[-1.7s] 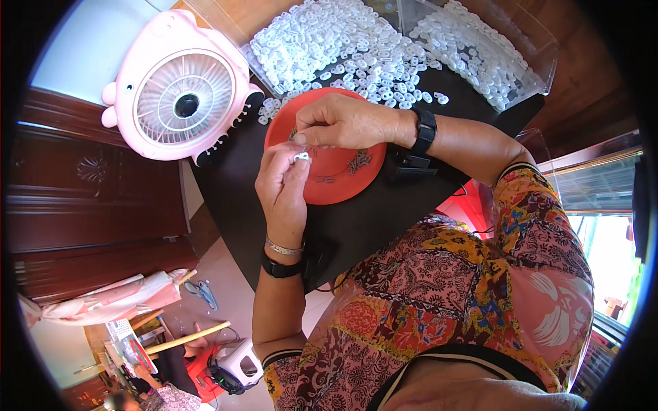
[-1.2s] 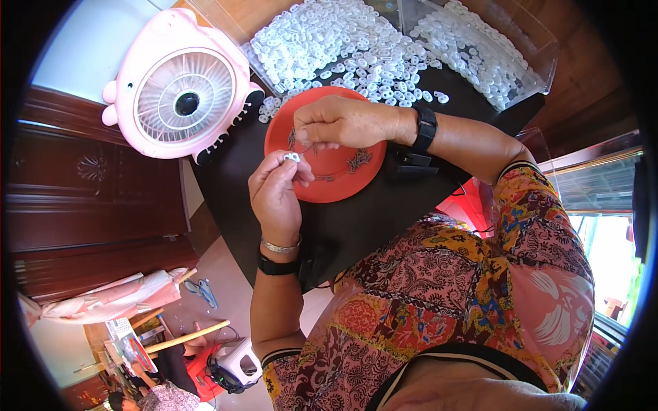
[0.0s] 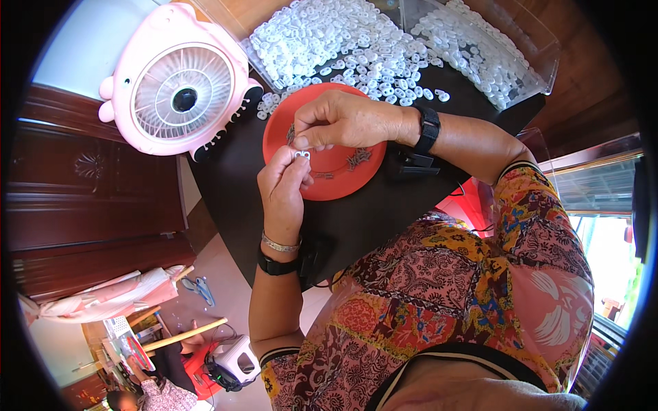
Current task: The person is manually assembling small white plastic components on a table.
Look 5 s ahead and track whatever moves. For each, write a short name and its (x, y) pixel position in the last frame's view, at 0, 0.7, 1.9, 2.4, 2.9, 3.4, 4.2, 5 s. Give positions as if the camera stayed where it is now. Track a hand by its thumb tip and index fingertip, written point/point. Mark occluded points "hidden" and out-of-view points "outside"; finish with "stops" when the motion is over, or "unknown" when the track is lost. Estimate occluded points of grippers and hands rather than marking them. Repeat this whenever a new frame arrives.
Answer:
white plastic two-hole piece: (302, 155) (300, 151) (301, 154) (287, 152) (282, 151) (297, 153) stops
white plastic oval cap: hidden hidden (313, 97) (294, 144) (298, 152) (297, 133) (299, 138) (301, 150)
small metal pin: (300, 150) hidden (300, 148) (284, 146) (278, 144) (296, 146) (298, 146) hidden
left hand: (302, 158)/(308, 165) (297, 157)/(304, 165) (299, 157)/(308, 167) (284, 158)/(299, 156) (275, 154)/(290, 159) (296, 155)/(303, 167) stops
right hand: (297, 144)/(305, 148) (302, 142)/(304, 137) (313, 98)/(306, 95) (302, 139)/(293, 139) (311, 160)/(297, 153) (298, 132)/(291, 133) (299, 134)/(292, 136) (303, 150)/(295, 150)

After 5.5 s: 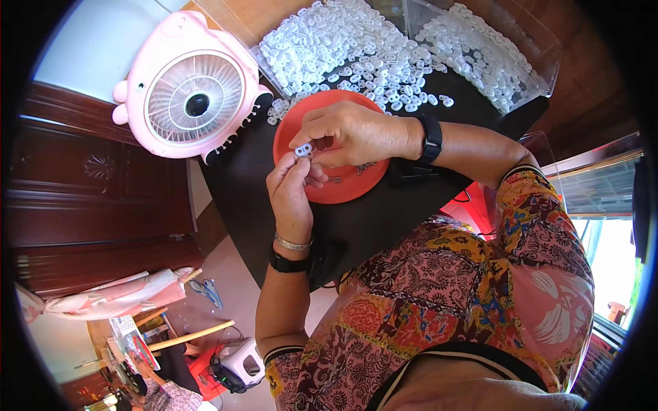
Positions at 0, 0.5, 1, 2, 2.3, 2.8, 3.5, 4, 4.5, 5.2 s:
left hand: (301, 159)/(315, 150) (293, 157)/(309, 152) (295, 158)/(314, 152) (285, 156)/(303, 158) (285, 148)/(302, 153) (284, 142)/(300, 146) (294, 134)/(308, 141) (299, 138)/(313, 143) (288, 148)/(301, 153) (316, 199)/(322, 205)
right hand: (319, 163)/(298, 150) (317, 170)/(299, 154) (316, 172)/(306, 157) outside (445, 58)/(443, 39) (439, 140)/(441, 126) (438, 134)/(440, 124) (439, 135)/(441, 125) (421, 115)/(420, 107) (352, 85)/(345, 85)

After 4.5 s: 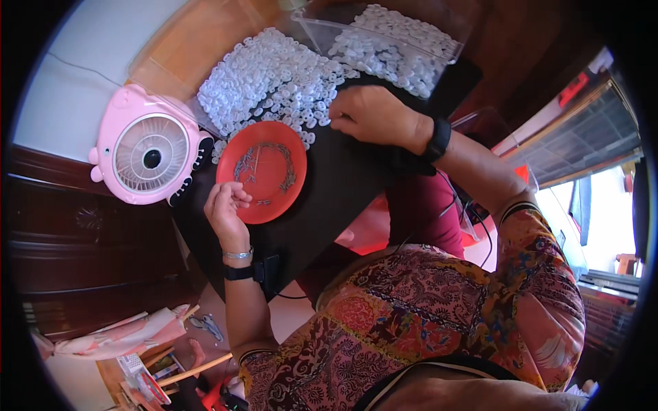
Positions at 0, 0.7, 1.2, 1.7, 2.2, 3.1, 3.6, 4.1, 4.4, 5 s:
white plastic two-hole piece: hidden hidden hidden hidden hidden hidden hidden hidden (263, 149) (257, 199)
left hand: (224, 183)/(237, 185) (257, 222)/(264, 228) (269, 204)/(276, 208) (252, 197)/(262, 201) (252, 200)/(261, 203) (252, 206)/(261, 207) (251, 205)/(261, 205) (253, 205)/(261, 206) (247, 201)/(256, 198) (257, 200)/(264, 204)
right hand: (338, 126)/(337, 118) (281, 112)/(275, 114) (265, 111)/(252, 110) (277, 123)/(270, 124) (281, 100)/(279, 92) (288, 128)/(286, 123) (291, 139)/(290, 134) (292, 141)/(288, 136) (265, 148)/(261, 145) (260, 196)/(254, 192)

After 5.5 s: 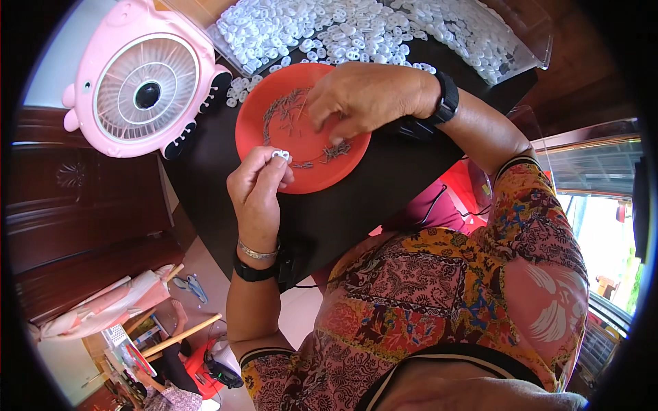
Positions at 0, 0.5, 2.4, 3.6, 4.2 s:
white plastic two-hole piece: (281, 155) (286, 156) hidden (297, 157) (285, 154)
right hand: (335, 138)/(322, 127) (320, 146)/(317, 140) (300, 137)/(299, 134) (299, 150)/(302, 145) (295, 145)/(295, 143)

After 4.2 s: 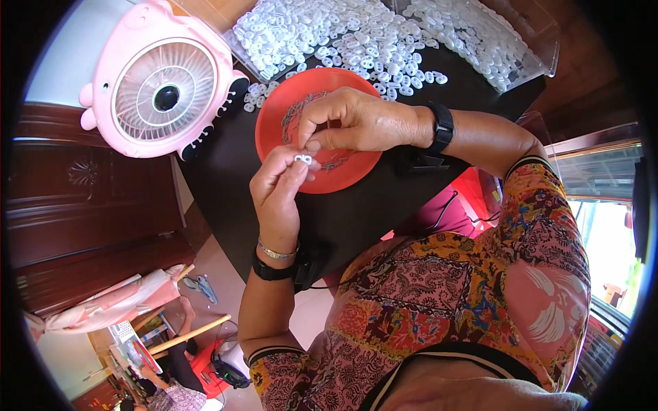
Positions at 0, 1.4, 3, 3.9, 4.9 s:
white plastic two-hole piece: (303, 159) (282, 155) hidden (287, 154) (301, 158)
left hand: (297, 161)/(308, 160) (279, 159)/(293, 158) unknown
right hand: (313, 150)/(313, 148) (317, 127)/(325, 119) (325, 134)/(321, 126) (339, 127)/(335, 120) (307, 143)/(310, 146)

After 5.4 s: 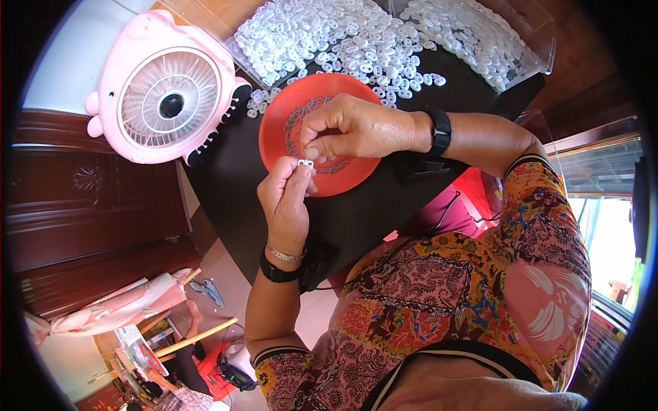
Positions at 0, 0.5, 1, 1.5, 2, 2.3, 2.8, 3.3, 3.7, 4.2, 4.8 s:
white plastic two-hole piece: (305, 163) (310, 164) (309, 166) (307, 164) (297, 164) (301, 160) (299, 162) (290, 158) (310, 164) (312, 167) (305, 164)
white plastic oval cap: hidden hidden hidden hidden hidden (310, 135) (308, 156) (303, 152) (303, 152) stops
small metal pin: (305, 158) (308, 161) (309, 159) (310, 157) (298, 156) (302, 153) (298, 155) (288, 151) (299, 155) (313, 160) (306, 157)
left hand: (303, 163)/(309, 176) (308, 164)/(308, 184) (309, 163)/(312, 181) (305, 165)/(311, 175) (294, 165)/(304, 171) (296, 161)/(308, 157) (294, 166)/(309, 162) (285, 164)/(303, 159) (305, 169)/(318, 164) (311, 171)/(322, 169) (302, 166)/(311, 171)
right hand: (310, 157)/(312, 155) (314, 160)/(322, 157) (314, 164)/(316, 159) (355, 65)/(355, 60) (333, 71)/(334, 65) (316, 137)/(307, 130) (317, 140)/(309, 134) (319, 156)/(306, 149) (315, 156)/(301, 155) (311, 148)/(296, 148) (312, 149)/(298, 147)

